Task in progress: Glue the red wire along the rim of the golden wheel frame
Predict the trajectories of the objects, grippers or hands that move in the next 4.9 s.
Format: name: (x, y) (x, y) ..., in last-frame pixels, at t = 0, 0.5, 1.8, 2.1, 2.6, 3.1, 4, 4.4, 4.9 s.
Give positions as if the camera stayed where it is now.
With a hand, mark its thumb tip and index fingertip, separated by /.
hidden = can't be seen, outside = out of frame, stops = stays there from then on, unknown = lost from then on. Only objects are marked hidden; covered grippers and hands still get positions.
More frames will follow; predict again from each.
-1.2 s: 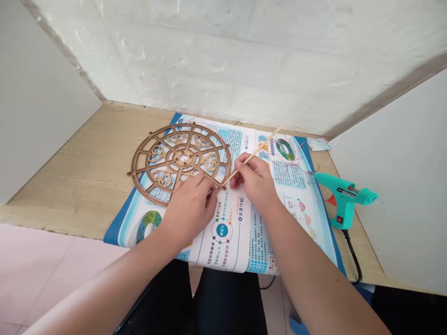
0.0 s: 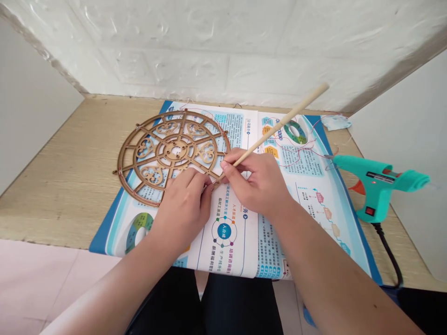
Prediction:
long thin wooden stick: (270, 134) (271, 131) (273, 134) (268, 135) (263, 139) (257, 141) (256, 143) (263, 140) (268, 176)
left hand: (208, 184)/(209, 190) (207, 186)/(208, 194) (203, 194)/(205, 193) (203, 193)/(205, 193) (203, 194)/(206, 188) (201, 195)/(206, 184) (198, 195)/(207, 184) (198, 189)/(209, 183) (204, 184)/(202, 191)
right hand: (223, 164)/(224, 180) (221, 165)/(222, 179) (214, 170)/(214, 184) (213, 169)/(212, 182) (209, 172)/(209, 188) (206, 174)/(207, 188) (206, 175)/(204, 188) (207, 175)/(206, 189) (207, 186)/(204, 199)

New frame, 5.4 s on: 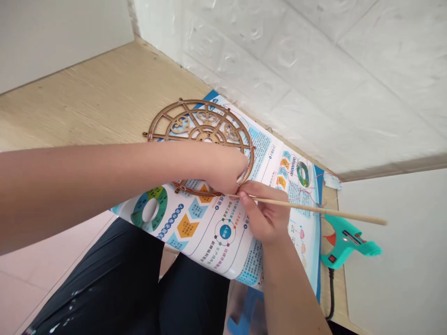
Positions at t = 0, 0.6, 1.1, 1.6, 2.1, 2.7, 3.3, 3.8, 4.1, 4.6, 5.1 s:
long thin wooden stick: (307, 208) (304, 198) (301, 195) (291, 189) (279, 185) (274, 184) (268, 182) (266, 182) (266, 182) (316, 169) (305, 169)
right hand: (242, 192)/(236, 202) (242, 189)/(235, 196) (238, 188)/(230, 195) (234, 186)/(226, 191) (230, 185)/(222, 190) (232, 184)/(224, 189) (227, 183)/(220, 190) (225, 184)/(217, 189) (237, 182)/(228, 188) (268, 171)/(264, 180) (261, 168)/(254, 179)

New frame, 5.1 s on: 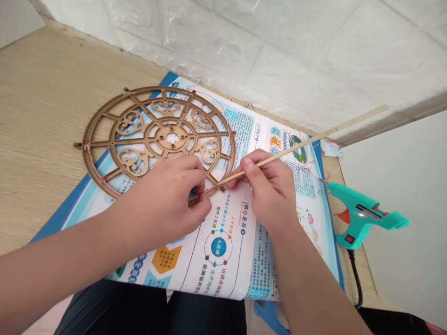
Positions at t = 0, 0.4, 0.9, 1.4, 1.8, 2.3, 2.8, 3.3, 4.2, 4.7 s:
long thin wooden stick: (299, 146) (306, 141) (307, 142) (299, 147) (297, 149) (292, 149) (287, 154) (284, 153) stops
left hand: (205, 191)/(198, 202) (202, 196)/(194, 206) (203, 198)/(194, 210) (200, 199)/(194, 210) (198, 201)/(194, 211) (198, 199)/(195, 208) stops
right hand: (241, 158)/(237, 174) (242, 159)/(238, 176) (238, 162)/(232, 182) (234, 165)/(230, 184) (234, 165)/(228, 185) (230, 168)/(227, 183) (228, 167)/(224, 185) (228, 169)/(221, 186) (229, 167)/(224, 183) (231, 165)/(226, 181)

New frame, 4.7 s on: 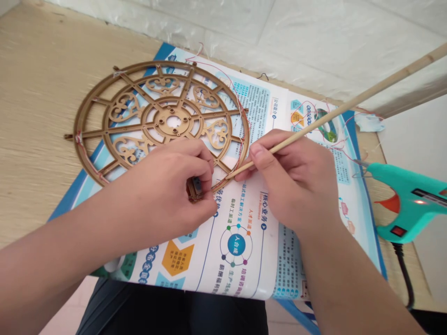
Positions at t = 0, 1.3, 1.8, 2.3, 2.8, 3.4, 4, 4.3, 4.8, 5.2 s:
long thin wooden stick: (328, 117) (311, 131) (305, 129) (308, 123) (303, 120) (287, 122) (275, 136) (272, 136) (273, 132) (287, 129)
left hand: (208, 192)/(204, 201) (204, 194)/(205, 191) (197, 195)/(205, 191) (195, 196)/(202, 193) (194, 198)/(206, 191) (194, 199)/(203, 188) (192, 198)/(199, 185) (190, 198)/(201, 182) (194, 197)/(207, 180) (175, 186)/(185, 193)
right hand: (248, 146)/(244, 168) (244, 152)/(239, 174) (237, 154)/(233, 175) (238, 153)/(234, 174) (230, 156)/(225, 177) (219, 160)/(214, 179) (211, 168)/(207, 182) (208, 170)/(204, 185) (207, 171)/(205, 187) (206, 170)/(200, 193)

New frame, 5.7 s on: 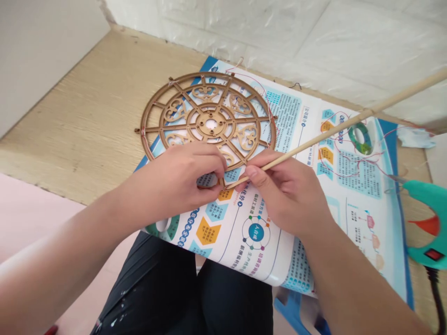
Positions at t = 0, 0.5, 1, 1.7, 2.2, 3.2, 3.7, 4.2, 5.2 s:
long thin wooden stick: (335, 129) (320, 154) (301, 161) (310, 148) (311, 150) (308, 146) (327, 133) (324, 137) (336, 152)
left hand: (220, 180)/(219, 185) (210, 182)/(214, 186) (204, 182)/(213, 182) (216, 178)/(217, 181) (218, 178)/(216, 180) (220, 180)/(212, 184) (221, 181)/(213, 186) (225, 188)/(221, 192) (220, 187)/(221, 192)
right hand: (244, 166)/(240, 181) (241, 173)/(240, 185) (238, 174)/(238, 189) (250, 163)/(244, 182) (251, 165)/(246, 184) (244, 168)/(240, 184) (243, 169)/(240, 179) (245, 169)/(243, 181) (241, 179)/(238, 192)

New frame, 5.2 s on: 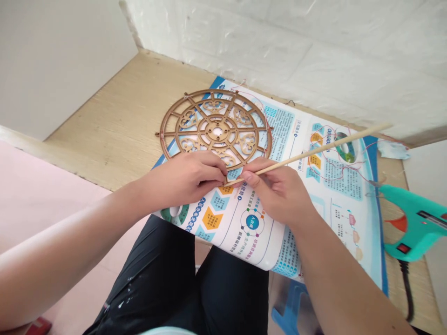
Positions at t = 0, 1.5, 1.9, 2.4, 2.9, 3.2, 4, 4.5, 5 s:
long thin wooden stick: (307, 154) (291, 152) (308, 154) (314, 167) (311, 157) (313, 159) (309, 164) (311, 160) (332, 147)
right hand: (241, 173)/(238, 184) (244, 166)/(241, 175) (242, 174)/(239, 181) (241, 178)/(238, 183) (247, 173)/(242, 181) (244, 176)/(239, 185) (244, 174)/(240, 181) (246, 174)/(241, 182) (277, 152)/(271, 163)

